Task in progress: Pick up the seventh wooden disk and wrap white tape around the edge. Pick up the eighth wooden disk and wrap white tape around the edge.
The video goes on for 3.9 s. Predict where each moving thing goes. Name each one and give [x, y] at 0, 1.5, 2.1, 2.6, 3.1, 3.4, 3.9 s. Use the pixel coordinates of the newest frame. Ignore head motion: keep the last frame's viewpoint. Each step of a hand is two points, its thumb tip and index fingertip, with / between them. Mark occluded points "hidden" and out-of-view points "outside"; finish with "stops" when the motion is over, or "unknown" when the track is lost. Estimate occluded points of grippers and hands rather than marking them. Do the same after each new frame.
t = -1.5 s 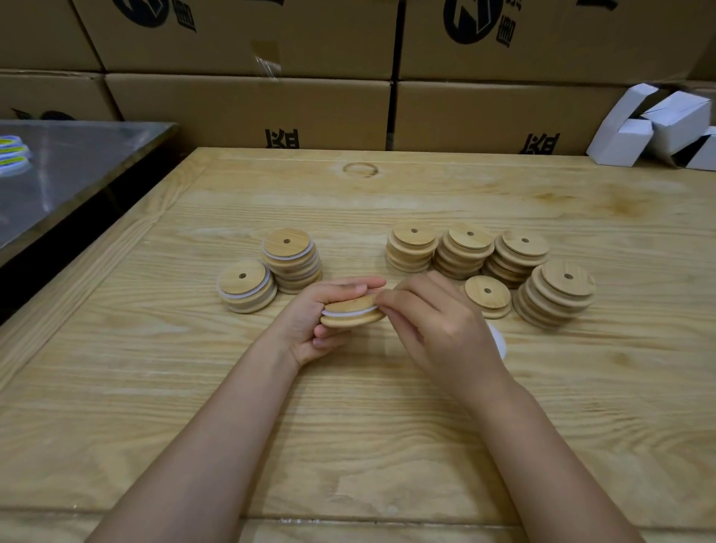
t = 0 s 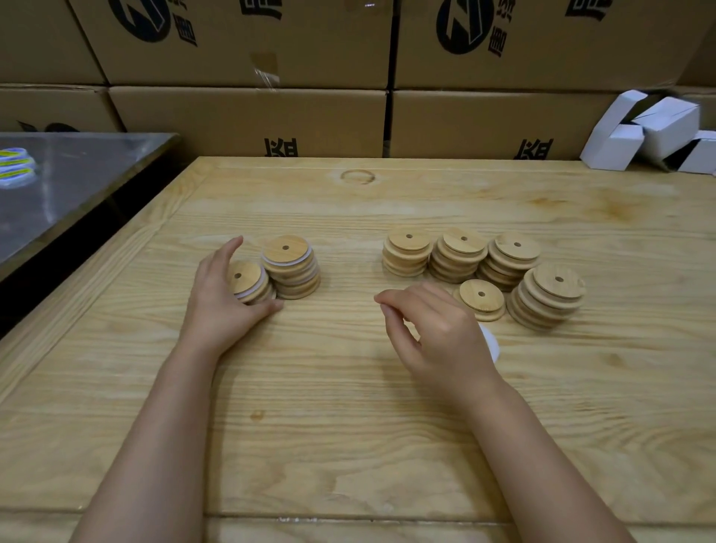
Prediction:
wooden disk with center hole: [481, 297] [367, 318] [373, 303] [372, 303] [375, 307] stops
left hand: [281, 300]/[240, 236] [377, 342]/[381, 280] [378, 320]/[392, 266] [385, 326]/[375, 253] [377, 310]/[382, 277] stops
right hand: [388, 301]/[382, 299] [367, 334]/[361, 317] [378, 310]/[385, 275] [380, 311]/[384, 283] [460, 323]/[443, 295] [465, 320]/[443, 301] [464, 329]/[443, 309]

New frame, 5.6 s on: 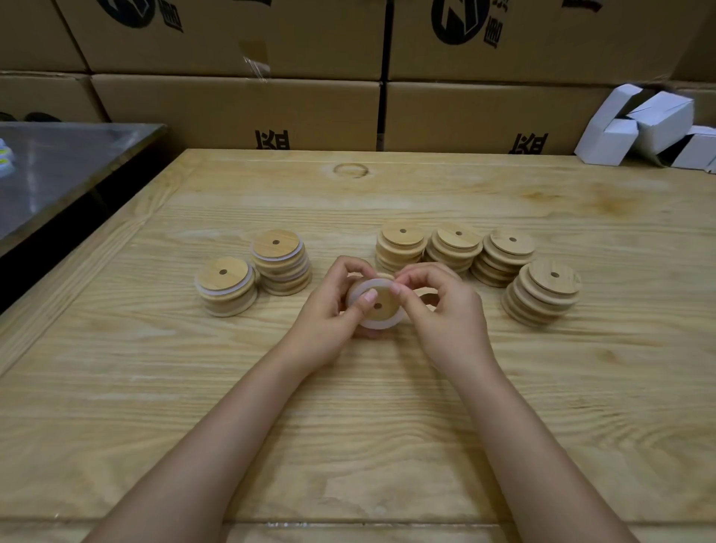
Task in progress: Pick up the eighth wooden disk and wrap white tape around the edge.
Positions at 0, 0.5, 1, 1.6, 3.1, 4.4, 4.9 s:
wooden disk with center hole: [377, 302] [378, 306] [378, 308] [376, 308] [377, 303] [370, 300] [362, 292]
white translucent ring band: [376, 305] [378, 310] [379, 310] [376, 311] [377, 307] [371, 304] [365, 295]
left hand: [375, 290]/[374, 279] [364, 286]/[361, 290] [365, 291]/[360, 296] [362, 300]/[350, 300] [376, 295]/[373, 288] [376, 290]/[374, 274] [370, 288]/[364, 271]
right hand: [392, 284]/[393, 287] [393, 285]/[396, 290] [396, 291]/[396, 295] [396, 300]/[399, 302] [393, 289]/[398, 290] [387, 289]/[389, 287] [382, 289]/[384, 290]

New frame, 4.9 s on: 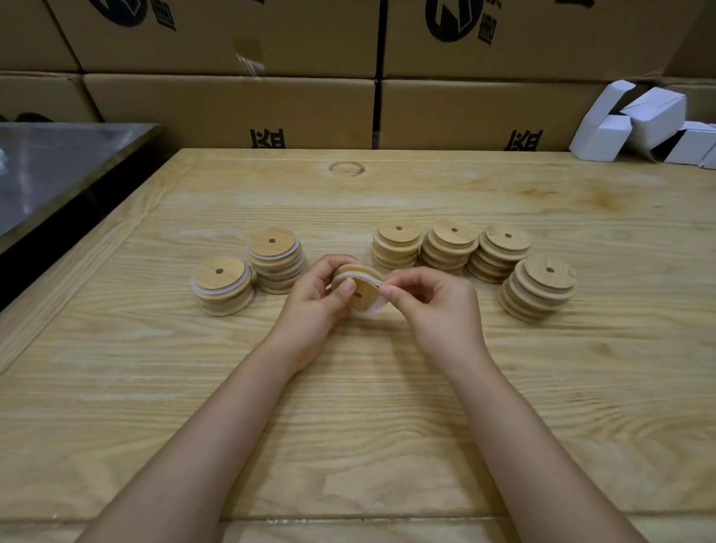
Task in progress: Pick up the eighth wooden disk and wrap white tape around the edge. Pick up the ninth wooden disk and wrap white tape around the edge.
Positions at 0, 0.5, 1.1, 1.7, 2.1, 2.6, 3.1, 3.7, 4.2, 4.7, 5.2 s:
wooden disk with center hole: [359, 289] [368, 290] [364, 282] [368, 281] [362, 279] [364, 284] [357, 287] [195, 247] [212, 264] stops
white translucent ring band: [361, 292] [368, 293] [365, 286] [368, 284] [362, 281] [365, 285] [357, 287] [195, 247] [212, 265] stops
left hand: [366, 286]/[361, 268] [361, 283]/[355, 272] [351, 284]/[348, 265] [353, 285]/[345, 270] [347, 280]/[340, 265] [350, 277]/[352, 266] [347, 273]/[358, 266] [170, 236]/[172, 219] [189, 251]/[196, 241] [185, 237]/[192, 247] [355, 308]/[365, 301]
right hand: [379, 286]/[381, 286] [388, 278]/[390, 278] [388, 280]/[389, 283] [391, 281]/[391, 278] [386, 280]/[389, 280] [393, 276]/[389, 277] [391, 284]/[385, 283] [384, 291]/[378, 293] [383, 294]/[379, 299] [382, 299]/[377, 304] [444, 266]/[446, 254]

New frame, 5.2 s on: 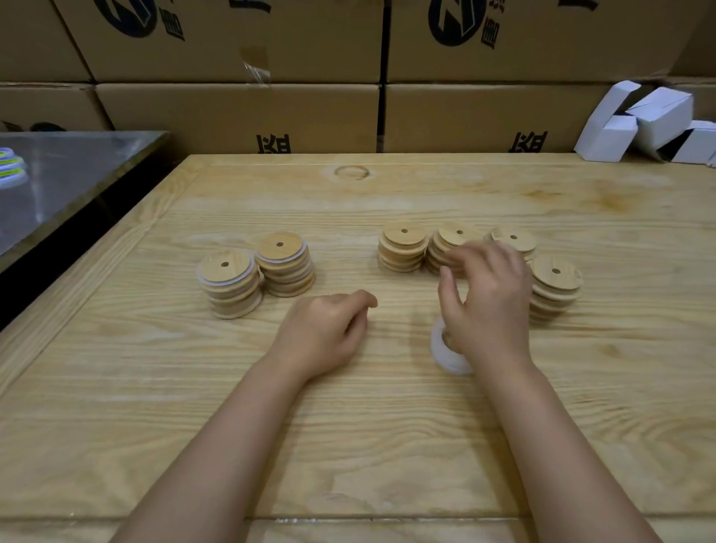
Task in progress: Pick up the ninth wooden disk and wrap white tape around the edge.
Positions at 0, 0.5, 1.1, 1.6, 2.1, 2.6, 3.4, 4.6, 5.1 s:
wooden disk with center hole: [556, 273] [553, 273] [477, 249] [373, 301] [372, 297] [370, 296] [371, 296] [382, 306] [380, 306]
white translucent ring band: [453, 340] [453, 340] [453, 340] [453, 340] [453, 340] [450, 337] [445, 328] [378, 306] [377, 309]
left hand: [361, 310]/[371, 303] [345, 297]/[356, 291] [332, 275]/[345, 271] [371, 291]/[382, 276] [369, 292]/[376, 274] [365, 291]/[374, 273] [365, 287]/[377, 274] [379, 290]/[377, 289] [373, 286]/[373, 288]
right hand: [449, 268]/[451, 256] [521, 273]/[562, 261] [447, 254]/[489, 221] [354, 337]/[365, 273] [448, 313]/[421, 300] [454, 325]/[436, 319] [436, 309]/[419, 294] [391, 288]/[394, 286] [392, 287]/[397, 287]

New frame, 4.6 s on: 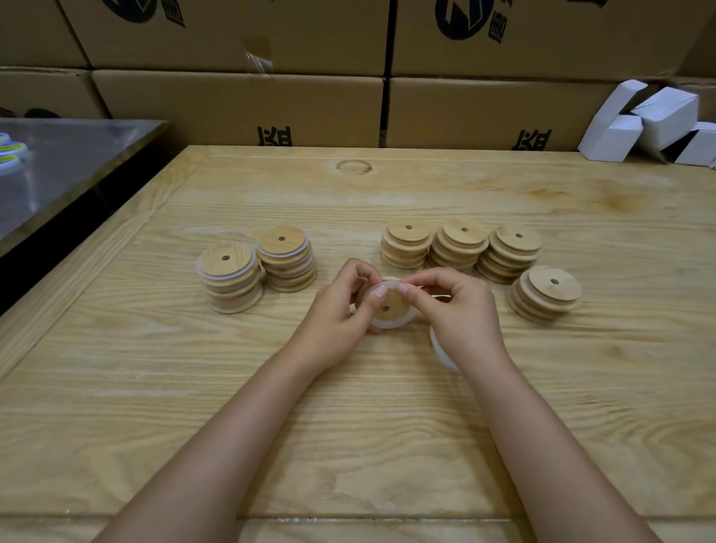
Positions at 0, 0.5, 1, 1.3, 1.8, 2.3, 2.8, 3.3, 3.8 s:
wooden disk with center hole: [388, 303] [387, 303] [383, 300] [385, 299] [385, 294] [377, 277] [378, 274] [380, 295] [372, 287]
white translucent ring band: [389, 305] [388, 307] [383, 307] [387, 306] [387, 299] [380, 278] [382, 276] [384, 300] [377, 292]
left hand: [383, 287]/[382, 286] [377, 283]/[377, 285] [365, 280]/[362, 284] [366, 287]/[362, 290] [369, 295]/[356, 292] [358, 279]/[343, 282] [357, 276]/[345, 272] [392, 301]/[387, 278] [380, 294]/[374, 272]
right hand: [396, 286]/[399, 283] [397, 284]/[402, 285] [400, 290]/[403, 290] [403, 289]/[403, 289] [404, 286]/[404, 284] [407, 275]/[408, 278] [404, 277]/[408, 279] [395, 283]/[400, 281] [398, 280]/[401, 285]

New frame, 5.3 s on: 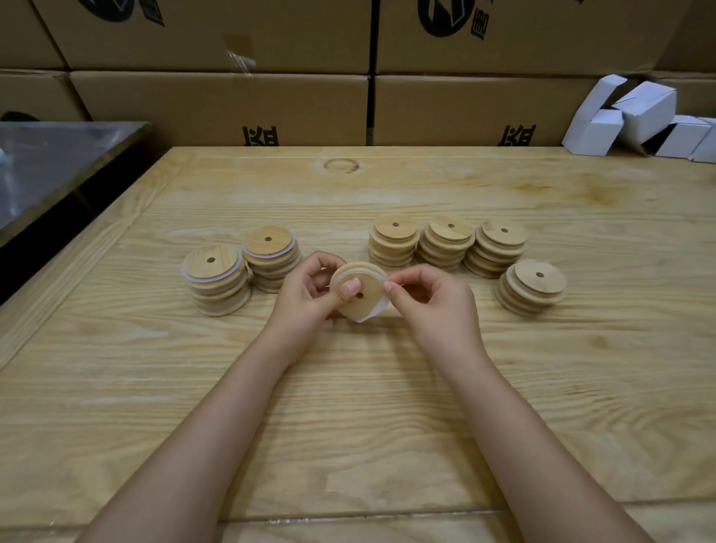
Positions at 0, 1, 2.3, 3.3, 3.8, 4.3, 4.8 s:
wooden disk with center hole: [359, 291] [366, 286] [362, 281] [338, 301] [336, 314] [322, 305] hidden
white translucent ring band: [361, 294] [368, 291] [364, 282] [338, 302] [339, 315] [325, 306] hidden
left hand: [358, 286]/[348, 273] [356, 286]/[356, 260] [349, 278]/[352, 255] [340, 278]/[352, 274] [339, 286]/[327, 285] [336, 307]/[326, 294] [304, 306]/[312, 298]
right hand: [384, 282]/[383, 282] [388, 280]/[390, 281] [384, 276]/[386, 277] [359, 312]/[363, 305] [362, 306]/[364, 308] [382, 290]/[385, 297] [460, 253]/[460, 251]

